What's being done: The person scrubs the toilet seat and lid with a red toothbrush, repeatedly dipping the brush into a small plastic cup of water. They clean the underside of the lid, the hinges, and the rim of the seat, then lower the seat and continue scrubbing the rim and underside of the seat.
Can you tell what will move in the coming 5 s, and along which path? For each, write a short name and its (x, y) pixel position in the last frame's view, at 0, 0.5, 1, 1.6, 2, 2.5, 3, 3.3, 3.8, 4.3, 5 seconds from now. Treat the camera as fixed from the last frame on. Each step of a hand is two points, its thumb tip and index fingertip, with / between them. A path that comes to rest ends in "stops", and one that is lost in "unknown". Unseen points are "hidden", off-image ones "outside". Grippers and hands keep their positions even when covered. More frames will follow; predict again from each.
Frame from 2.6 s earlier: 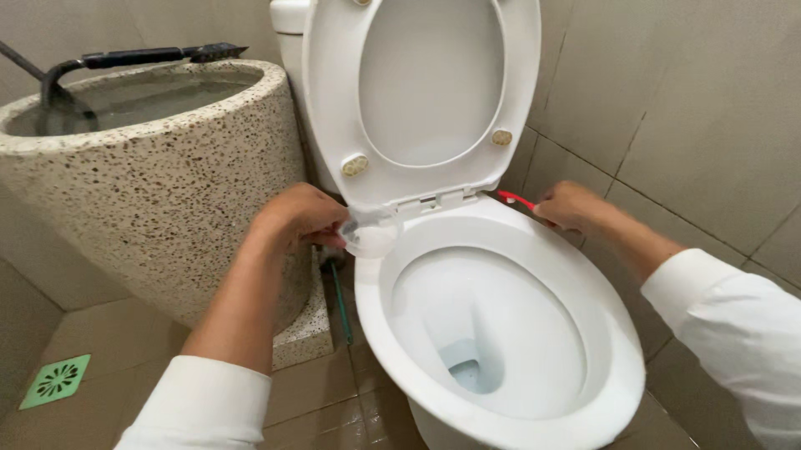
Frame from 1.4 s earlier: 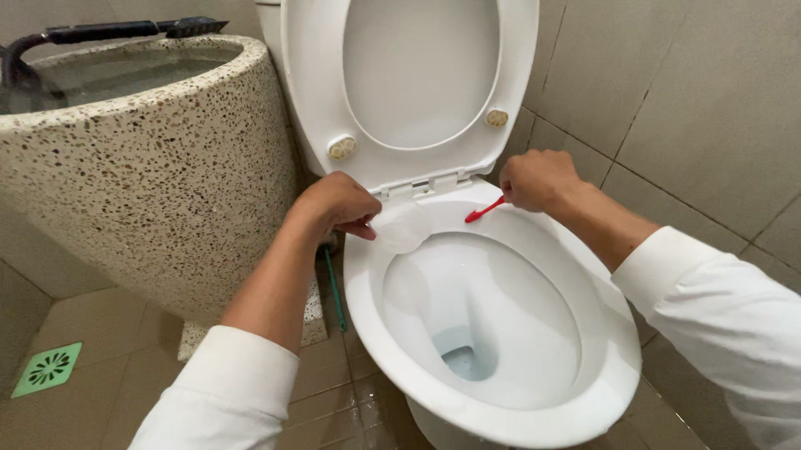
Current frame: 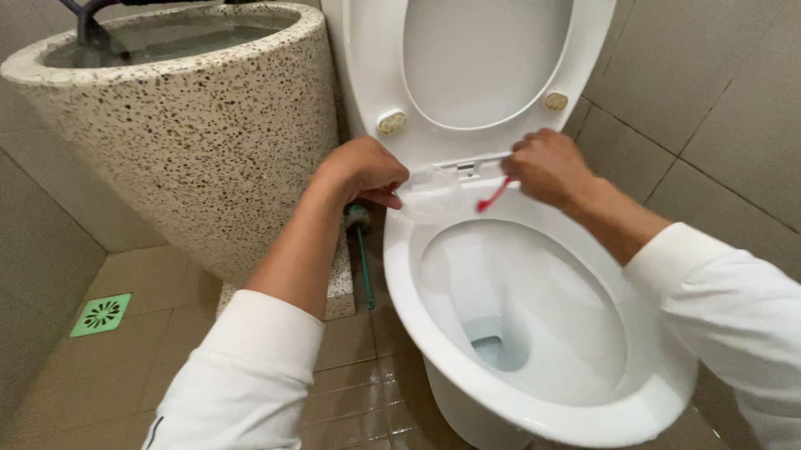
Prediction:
red toothbrush: (498, 193) (483, 189) (528, 208) (556, 158) (579, 134) (593, 104) (570, 116) (585, 111) (493, 177) outside (442, 64)
small clear plastic cup: (429, 196) (421, 199) (427, 194) (454, 187) (456, 187) (462, 182) (468, 187) (467, 185) (462, 177) (422, 173) (409, 181)
left hand: (400, 180)/(396, 187) (396, 182)/(391, 188) (400, 182)/(396, 191) (427, 177)/(423, 190) (431, 173)/(430, 184) (434, 172)/(430, 182) (441, 177)/(438, 184) (433, 173)/(430, 182) (434, 168)/(430, 176) (391, 165)/(390, 174) (379, 164)/(382, 170)
right hand: (518, 169)/(513, 177) (521, 163)/(513, 163) (554, 196)/(551, 199) (581, 160)/(576, 160) (608, 137)/(611, 138) (607, 117)/(606, 129) (588, 120)/(590, 124) (603, 119)/(604, 124) (530, 170)/(517, 166) outside (474, 51)/(454, 39)

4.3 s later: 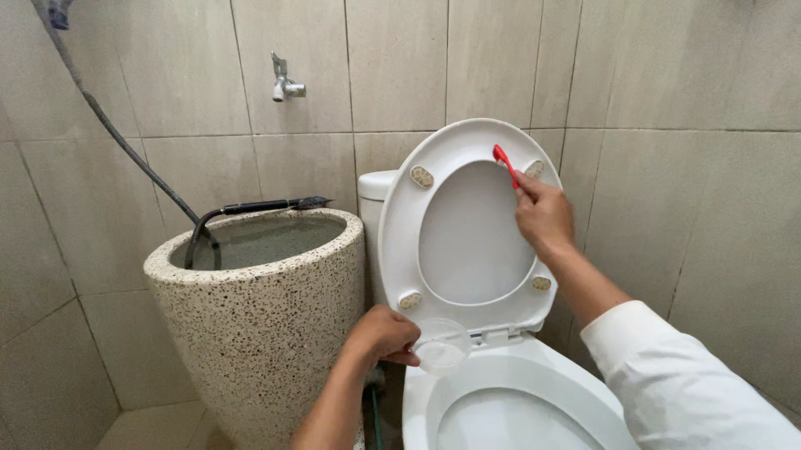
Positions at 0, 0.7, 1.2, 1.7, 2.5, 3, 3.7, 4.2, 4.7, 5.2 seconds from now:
red toothbrush: (511, 170) (455, 256) (450, 220) (446, 187) (459, 150) (475, 137) (511, 145) (497, 135) (518, 189) (493, 361)
small clear plastic cup: (441, 346) (429, 352) (429, 347) (438, 350) (446, 349) (451, 348) (459, 342) (466, 346) (466, 345) (476, 359)
left hand: (414, 338)/(413, 346) (404, 336)/(406, 341) (403, 334)/(406, 340) (411, 336)/(409, 344) (417, 339)/(415, 345) (426, 336)/(430, 342) (431, 335)/(430, 339) (437, 337)/(437, 342) (441, 337)/(439, 344) (449, 345)/(452, 350)
right hand: (514, 192)/(508, 174) (479, 248)/(464, 238) (480, 228)/(470, 222) (465, 200)/(464, 200) (467, 167)/(467, 171) (489, 159)/(490, 164) (501, 164)/(495, 179) (488, 156)/(480, 172) (524, 214)/(520, 229) (521, 359)/(520, 354)

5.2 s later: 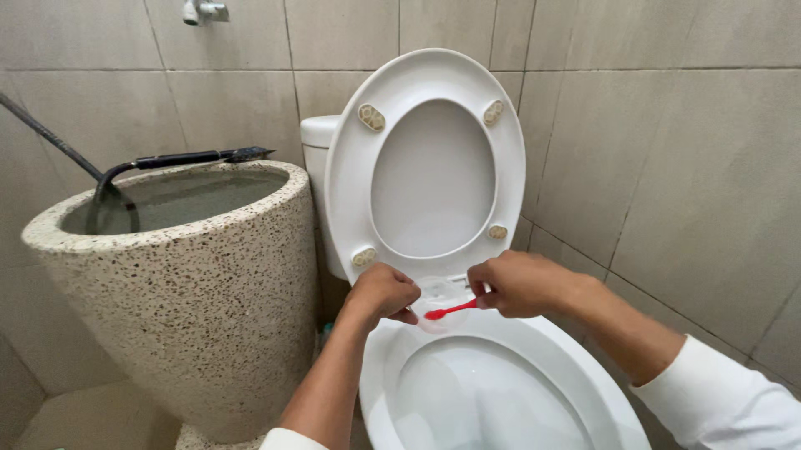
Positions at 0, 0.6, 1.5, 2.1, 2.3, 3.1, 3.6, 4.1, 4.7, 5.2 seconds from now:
red toothbrush: (457, 307) (516, 229) (533, 242) (517, 241) (507, 250) (519, 250) (519, 253) (519, 254) (488, 259) (433, 283)
small clear plastic cup: (439, 306) (429, 296) (425, 300) (420, 306) (422, 308) (438, 312) (436, 318) (440, 319) (433, 309) (392, 315)
left hand: (411, 295)/(414, 299) (404, 288)/(401, 299) (398, 291)/(397, 301) (394, 293)/(396, 298) (396, 294)/(398, 297) (409, 295)/(406, 303) (411, 300)/(407, 308) (412, 302)/(408, 311) (403, 300)/(399, 306) (362, 306)/(362, 314)
right hand: (485, 303)/(484, 297) (535, 230)/(539, 229) (545, 250)/(548, 251) (531, 249)/(537, 250) (528, 257)/(530, 248) (529, 257)/(536, 258) (534, 258)/(539, 255) (528, 261)/(534, 264) (517, 267)/(522, 268) (458, 289)/(458, 285)

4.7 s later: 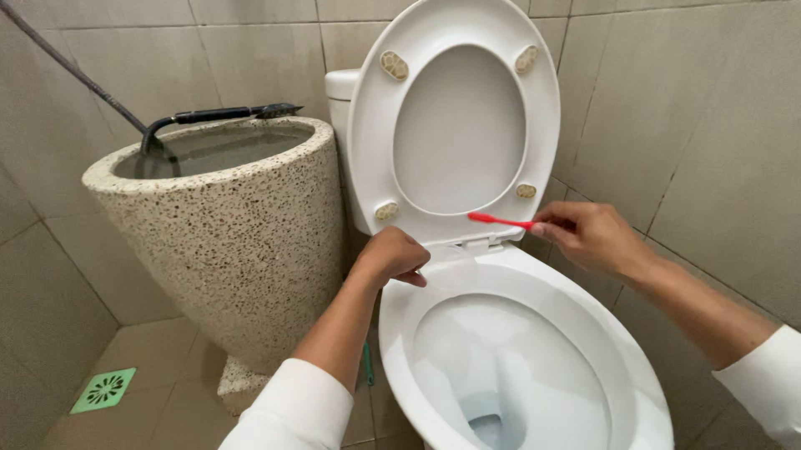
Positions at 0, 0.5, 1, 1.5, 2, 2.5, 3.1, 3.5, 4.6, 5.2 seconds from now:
red toothbrush: (507, 222) (448, 245) (420, 250) (419, 285) (416, 310) (406, 341) (459, 263) (511, 231) (518, 255) (678, 362)
small clear plastic cup: (447, 270) (408, 276) (377, 288) (362, 266) (375, 259) (383, 258) (432, 269) (434, 274) (429, 271) (479, 271)
left hand: (418, 261)/(413, 266) (378, 266)/(377, 274) (352, 275)/(351, 282) (338, 256)/(339, 261) (348, 256)/(350, 259) (357, 247)/(355, 254) (407, 257)/(402, 262) (409, 262)/(406, 268) (409, 259)/(404, 266) (459, 256)/(454, 262)
right hand: (537, 230)/(542, 232) (473, 250)/(473, 247) (442, 250)/(441, 246) (442, 293)/(443, 298) (435, 318)/(433, 319) (438, 340)/(432, 338) (489, 262)/(484, 255) (544, 241)/(544, 237) (544, 269)/(530, 262) (718, 374)/(698, 366)

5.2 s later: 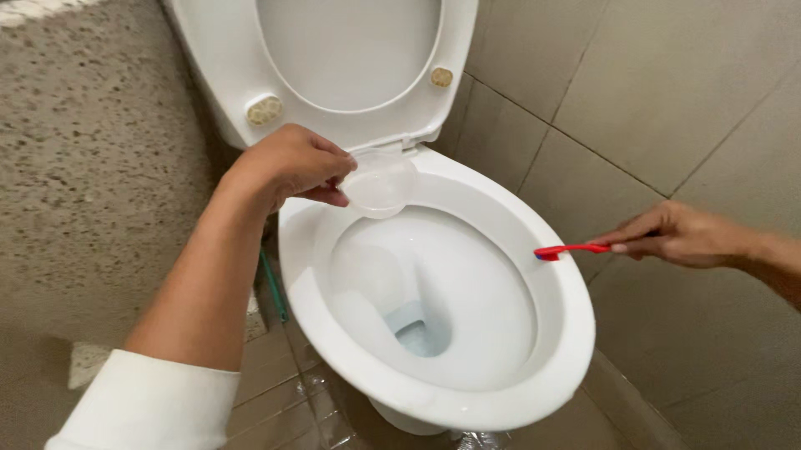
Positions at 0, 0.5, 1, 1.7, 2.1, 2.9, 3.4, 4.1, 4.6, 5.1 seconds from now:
red toothbrush: (576, 247) (572, 246) (550, 230) (540, 240) (600, 293) (535, 314) (399, 341) (472, 342) (422, 338) (343, 345)
small clear plastic cup: (379, 184) (423, 202) (467, 220) (518, 244) (468, 244) (296, 304) (306, 271) (302, 268) (307, 246) (295, 221)
left hand: (352, 168)/(347, 176) (396, 186)/(399, 189) (452, 194)/(439, 205) (496, 227)/(486, 234) (443, 233)/(448, 232) (266, 296)/(268, 292) (269, 256)/(276, 260) (259, 258)/(259, 270) (268, 238)/(257, 252) (245, 216)/(251, 214)
right hand: (609, 253)/(591, 248) (620, 266)/(595, 255) (585, 245)/(570, 237) (592, 242)/(552, 229) (658, 322)/(606, 288) (587, 346)/(563, 325) (478, 313)/(421, 325) (481, 325)/(464, 335) (471, 315)/(448, 321) (363, 346)/(409, 314)

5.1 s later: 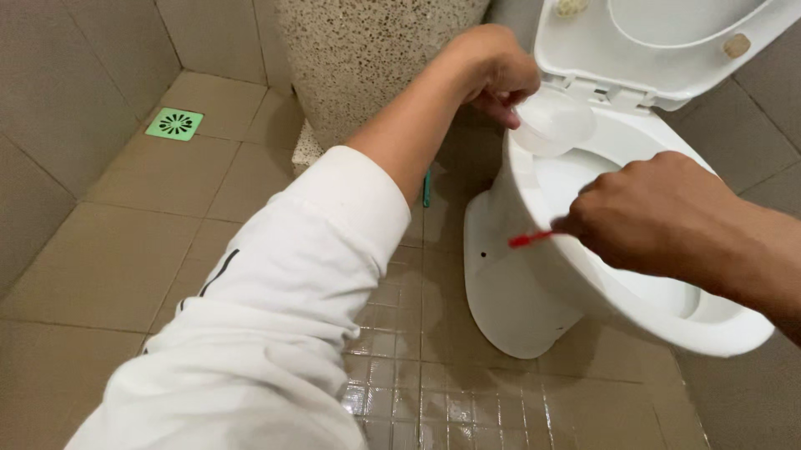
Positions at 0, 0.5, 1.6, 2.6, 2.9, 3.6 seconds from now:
red toothbrush: (538, 236) (542, 229) (545, 126) (563, 174) (544, 145) (613, 131)
small clear plastic cup: (552, 122) (533, 112) (469, 113) (491, 125) (466, 126) (490, 126)
left hand: (517, 97)/(522, 98) (497, 87)/(502, 93) (440, 98)/(436, 102) (475, 99)/(470, 105) (444, 100)/(439, 109) (473, 100)/(470, 112)
right hand: (565, 243)/(614, 244) (574, 215)/(568, 217) (608, 132)/(594, 118) (610, 192)/(592, 184) (584, 168)/(563, 154) (624, 152)/(615, 137)

